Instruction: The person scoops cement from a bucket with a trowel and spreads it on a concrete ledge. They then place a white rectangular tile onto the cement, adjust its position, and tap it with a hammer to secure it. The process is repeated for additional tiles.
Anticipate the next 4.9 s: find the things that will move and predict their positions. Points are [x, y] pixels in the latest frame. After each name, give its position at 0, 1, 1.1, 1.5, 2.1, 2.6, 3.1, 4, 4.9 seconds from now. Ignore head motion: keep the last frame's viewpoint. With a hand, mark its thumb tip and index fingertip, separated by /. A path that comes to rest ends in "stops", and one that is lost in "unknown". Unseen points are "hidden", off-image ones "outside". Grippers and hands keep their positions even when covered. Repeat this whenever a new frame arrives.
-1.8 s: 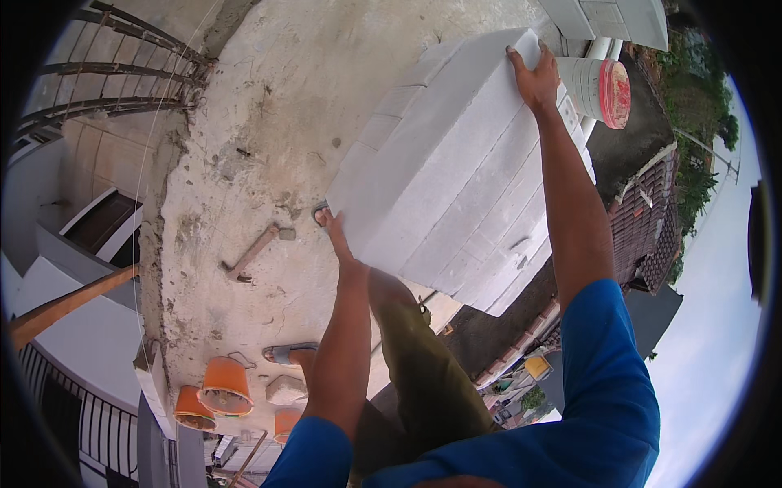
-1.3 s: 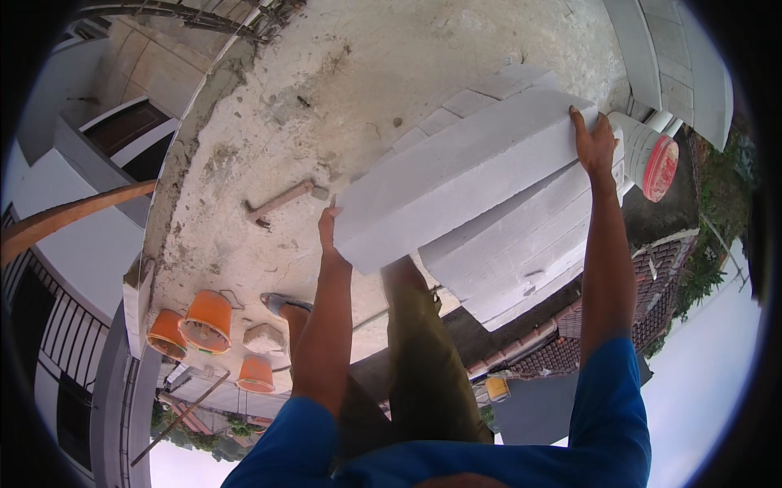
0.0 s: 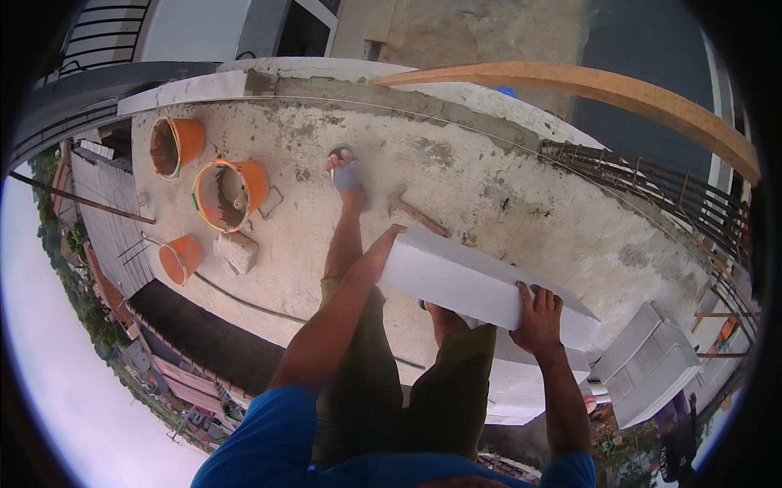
white rectangular block: [483, 287] [364, 119] [362, 118] [358, 84] [373, 86] [375, 137] [364, 127] [345, 112] [343, 112]
left hand: [405, 227]/[415, 239] [264, 64]/[284, 85] [264, 62]/[284, 82] [257, 63]/[274, 67] [312, 106]/[335, 114] [326, 131]/[344, 123] [295, 121]/[335, 117] [311, 101]/[321, 107] [312, 82]/[318, 96]
right hand: [515, 325]/[522, 283] [399, 138]/[388, 85] [396, 137]/[386, 82] [386, 113]/[377, 56] [373, 109]/[362, 54] [368, 132]/[353, 91] [378, 131]/[365, 90] [360, 117]/[349, 81] [347, 135]/[351, 114]

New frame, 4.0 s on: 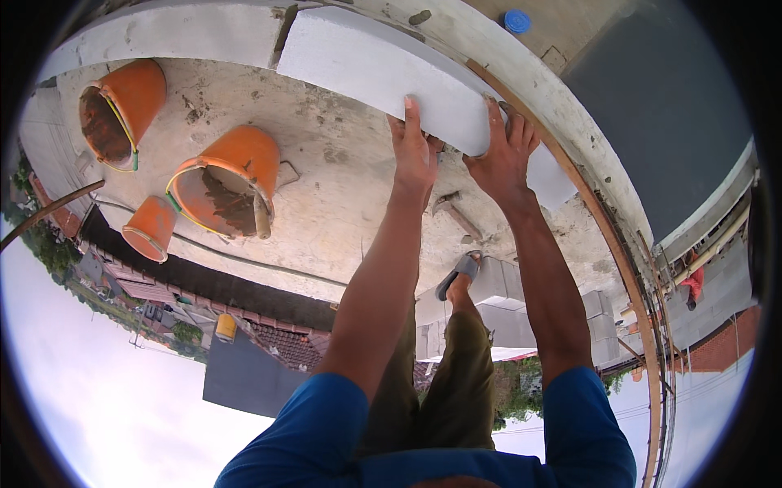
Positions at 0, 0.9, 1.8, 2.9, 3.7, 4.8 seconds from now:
white rectangular block: [422, 88] [430, 101] [426, 95] stops
claw hammer with wooden handle: [458, 217] [458, 217] [448, 209] [484, 28] [465, 37] [510, 50]
left hand: [408, 101]/[401, 89] [441, 93]/[414, 85] [468, 159]/[425, 115] [595, 181]/[595, 190] [601, 198]/[597, 200] [536, 232]/[529, 206]
right hand: [471, 149]/[485, 99] [467, 204]/[485, 180] [451, 227]/[461, 214] [525, 40]/[515, 29] [506, 23]/[494, 25] [532, 140]/[531, 98]

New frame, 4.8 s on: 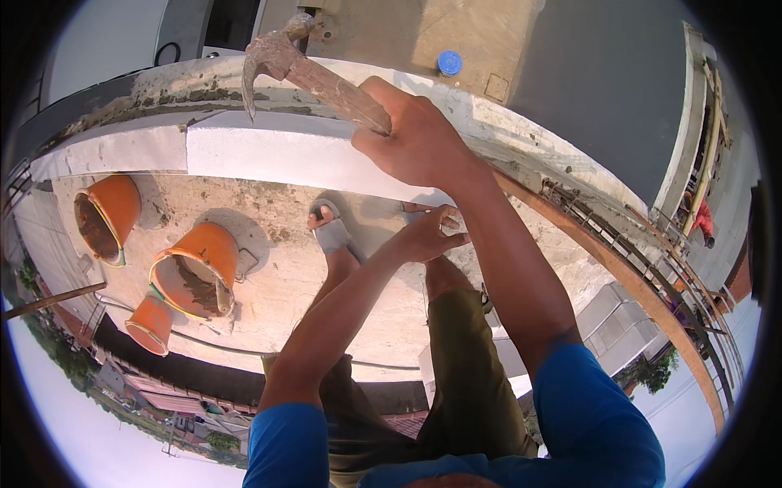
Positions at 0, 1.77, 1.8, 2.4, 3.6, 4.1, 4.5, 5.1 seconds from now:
white rectangular block: [320, 152] [362, 137] [361, 136] [333, 148] [295, 133] [294, 133] [297, 133] [296, 139]
claw hammer with wooden handle: [315, 81] [386, 212] [386, 212] [379, 213] [176, 184] [190, 116] [205, 113] [201, 103]
left hand: [464, 241]/[455, 220] [184, 145]/[188, 98] [183, 144]/[188, 98] [298, 192]/[298, 159] [356, 184]/[356, 112] [356, 169]/[353, 109] [353, 163]/[351, 110] [350, 170]/[348, 116]
right hand: [368, 143]/[368, 110] [444, 171]/[457, 144] [445, 169]/[458, 143] [414, 212]/[417, 193] [237, 175]/[235, 126] [231, 110]/[250, 90] [244, 106]/[263, 84] [238, 111]/[249, 86]

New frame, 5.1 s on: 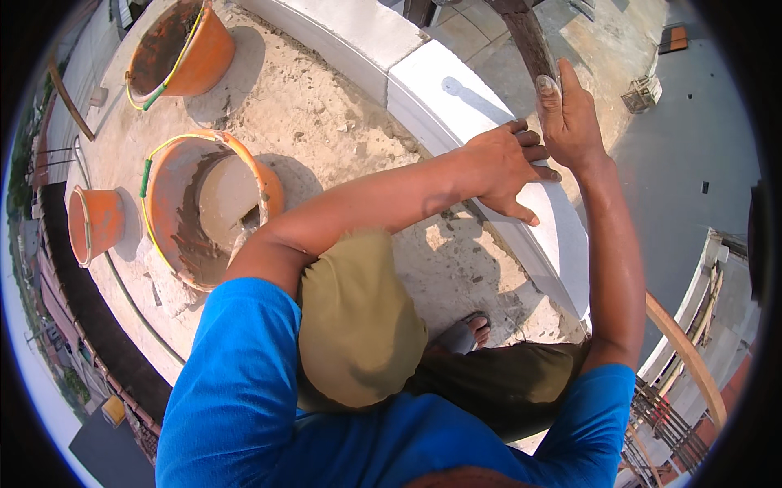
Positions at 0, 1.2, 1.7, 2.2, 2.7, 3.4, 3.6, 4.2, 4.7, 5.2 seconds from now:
white rectangular block: [503, 156] [555, 239] [549, 230] [548, 228] [536, 213] [529, 210] [529, 209] [519, 197] stops
claw hammer with wooden handle: [528, 37] [545, 355] [549, 318] [558, 331] [530, 365] [636, 325] [656, 370] [581, 278] [580, 267] [577, 258]
left hand: [534, 222]/[553, 174] [526, 246]/[577, 239] [515, 223]/[573, 237] [514, 223]/[575, 234] [554, 210]/[547, 171] [560, 211]/[548, 171] [561, 211]/[550, 173] [548, 168]/[525, 138] stops
right hand: [534, 78]/[538, 74] [531, 365]/[530, 357] [519, 333]/[526, 327] [530, 337]/[537, 326] [509, 390]/[518, 383] [608, 349]/[615, 336] [620, 354]/[621, 345] [566, 314]/[579, 306] [566, 305]/[580, 296] [562, 297]/[575, 288]

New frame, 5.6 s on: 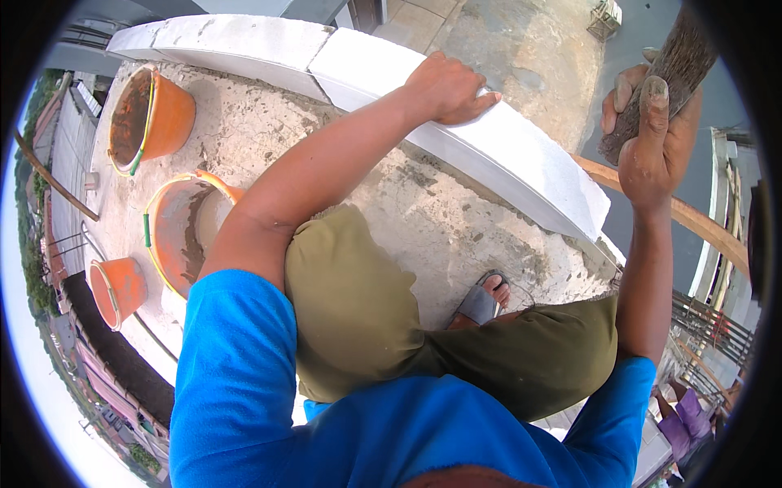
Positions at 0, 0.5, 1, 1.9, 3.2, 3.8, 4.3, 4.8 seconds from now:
white rectangular block: [477, 128] [452, 112] [449, 107] [469, 122] [511, 159] [491, 147] [498, 141] [502, 146]
claw hammer with wooden handle: [678, 67] outside outside [390, 25] [573, 318] [603, 225] [586, 270] [569, 261]
left hand: [495, 98]/[470, 91] [503, 102]/[476, 103] [507, 101]/[480, 100] [498, 100]/[470, 97] [551, 159]/[529, 127] [557, 157]/[538, 129] [559, 155]/[537, 128] [556, 153]/[530, 125]
right hand: [649, 84]/[632, 52] [445, 18]/[458, 3] [447, 25]/outside [475, 35]/[455, 12] [546, 350]/[557, 344] [600, 284]/[615, 269] [564, 297]/[573, 296] [541, 276]/[547, 275]

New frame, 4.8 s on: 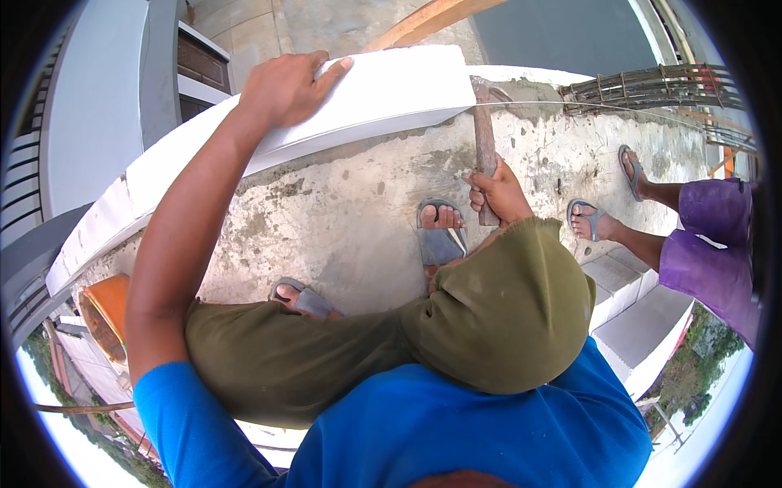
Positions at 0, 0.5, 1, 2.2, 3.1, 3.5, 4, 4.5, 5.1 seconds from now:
white rectangular block: [303, 112] [285, 122] [260, 138] [299, 112] [290, 117] [255, 134] [252, 119] [252, 120] [242, 137]
claw hammer with wooden handle: [484, 137] [634, 94] [343, 43] [576, 182] [516, 157] outside [190, 84] [174, 94] [242, 53]
left hand: [349, 66]/[319, 64] [256, 73]/[239, 100] [242, 79]/[228, 105] [344, 69]/[310, 63] [344, 88]/[309, 68] [313, 132]/[306, 87] [325, 114]/[318, 72] [322, 114]/[317, 74] [297, 146]/[296, 116]
right hand: [466, 175]/[474, 167] [597, 166]/[608, 146] [394, 98]/[398, 57] [548, 202]/[556, 199] [498, 188]/[507, 167] [430, 52]/[421, 12] [217, 68]/[205, 60] [203, 83]/[182, 75] [296, 79]/[286, 60]

